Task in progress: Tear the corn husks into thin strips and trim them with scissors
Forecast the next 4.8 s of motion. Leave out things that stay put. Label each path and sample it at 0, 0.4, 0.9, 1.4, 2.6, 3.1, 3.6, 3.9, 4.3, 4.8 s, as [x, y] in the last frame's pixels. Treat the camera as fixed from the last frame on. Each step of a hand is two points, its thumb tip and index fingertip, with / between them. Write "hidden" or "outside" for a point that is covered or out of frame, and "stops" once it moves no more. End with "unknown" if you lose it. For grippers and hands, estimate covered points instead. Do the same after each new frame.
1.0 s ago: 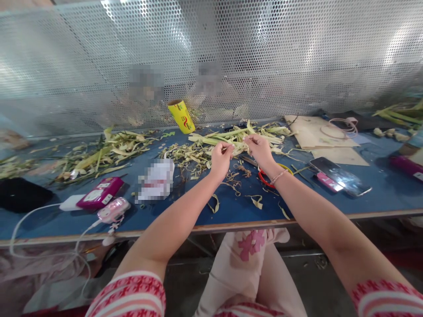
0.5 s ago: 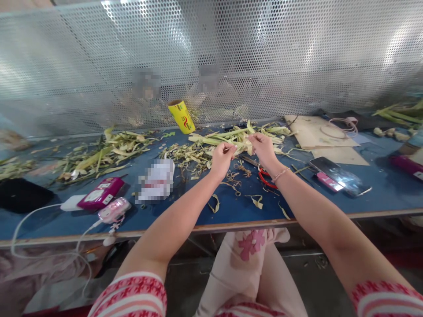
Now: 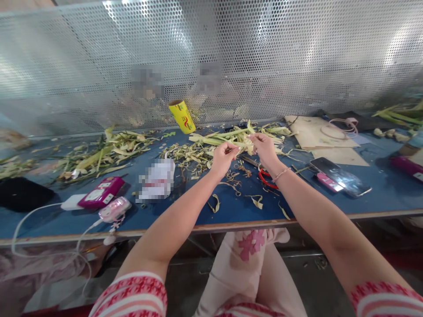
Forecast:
small pale green corn husk piece: [244, 146] [243, 147] [239, 149] [239, 151] [235, 149] [237, 150] [240, 149] [239, 147] [235, 145] [235, 145]
left hand: [240, 147]/[236, 150] [239, 147]/[235, 150] [237, 146]/[233, 148] [238, 149]/[236, 148] [230, 146]/[229, 146] [232, 145]/[230, 145] [238, 150]/[234, 143] [239, 144]/[238, 146] [237, 144]/[233, 145] [235, 142]/[231, 144]
right hand: [247, 134]/[249, 140] [247, 132]/[246, 140] [239, 142]/[241, 148] [239, 143]/[243, 150] [235, 148]/[238, 152] [236, 143]/[242, 149] [238, 144]/[241, 146] [237, 143]/[240, 146] [236, 145]/[240, 147] [239, 153]/[236, 140]

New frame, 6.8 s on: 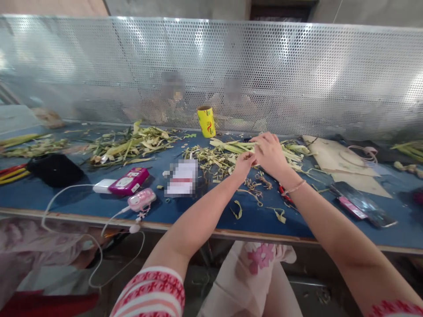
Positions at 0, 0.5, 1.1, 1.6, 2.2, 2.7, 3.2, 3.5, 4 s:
left hand: [255, 152]/[258, 159] [259, 153]/[255, 158] [260, 157]/[257, 162] [258, 159]/[257, 161] [261, 160]/[260, 162] [262, 161]/[260, 163] [261, 158]/[261, 160] [261, 160]/[262, 163] [262, 157]/[259, 159]
right hand: [254, 146]/[247, 144] [255, 165]/[256, 160] [262, 154]/[268, 163] [261, 159]/[259, 158] [263, 159]/[263, 157] [263, 160]/[258, 160] [263, 160]/[258, 159] [263, 155]/[261, 156] [264, 155]/[266, 157]

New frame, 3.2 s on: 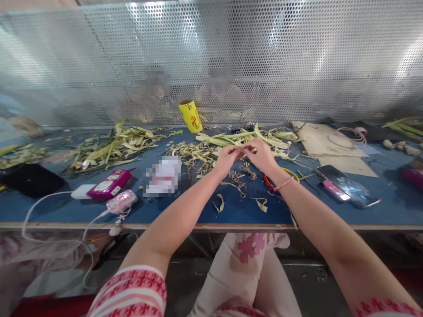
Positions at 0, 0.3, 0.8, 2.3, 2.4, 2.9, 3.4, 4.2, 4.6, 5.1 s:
right hand: [246, 150]/[240, 150] [245, 146]/[244, 146] [247, 146]/[249, 148] [246, 148]/[241, 147] [247, 149]/[241, 148] [244, 149]/[243, 149] [245, 148]/[246, 145] [244, 148]/[242, 146] stops

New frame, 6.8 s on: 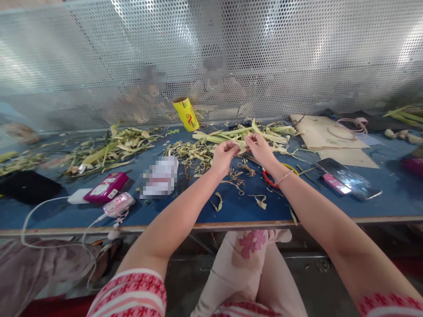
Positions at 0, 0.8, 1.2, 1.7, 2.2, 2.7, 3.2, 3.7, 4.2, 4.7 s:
left hand: [241, 145]/[236, 144] [244, 148]/[240, 145] [244, 150]/[242, 146] [247, 153]/[243, 146] [246, 150]/[241, 149] [251, 150]/[242, 148] [235, 138]/[234, 151] [233, 139]/[233, 149] [231, 137]/[233, 147] [228, 136]/[230, 146]

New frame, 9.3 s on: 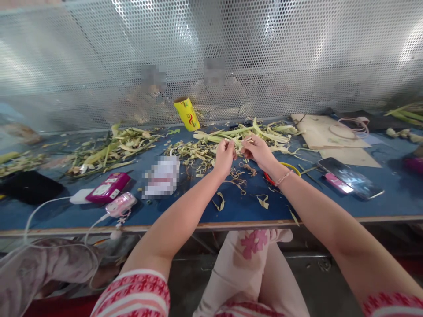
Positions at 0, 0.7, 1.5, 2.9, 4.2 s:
left hand: [235, 136]/[231, 147] [237, 144]/[238, 143] [245, 143]/[244, 143] [242, 148]/[240, 147] [241, 146]/[238, 151]

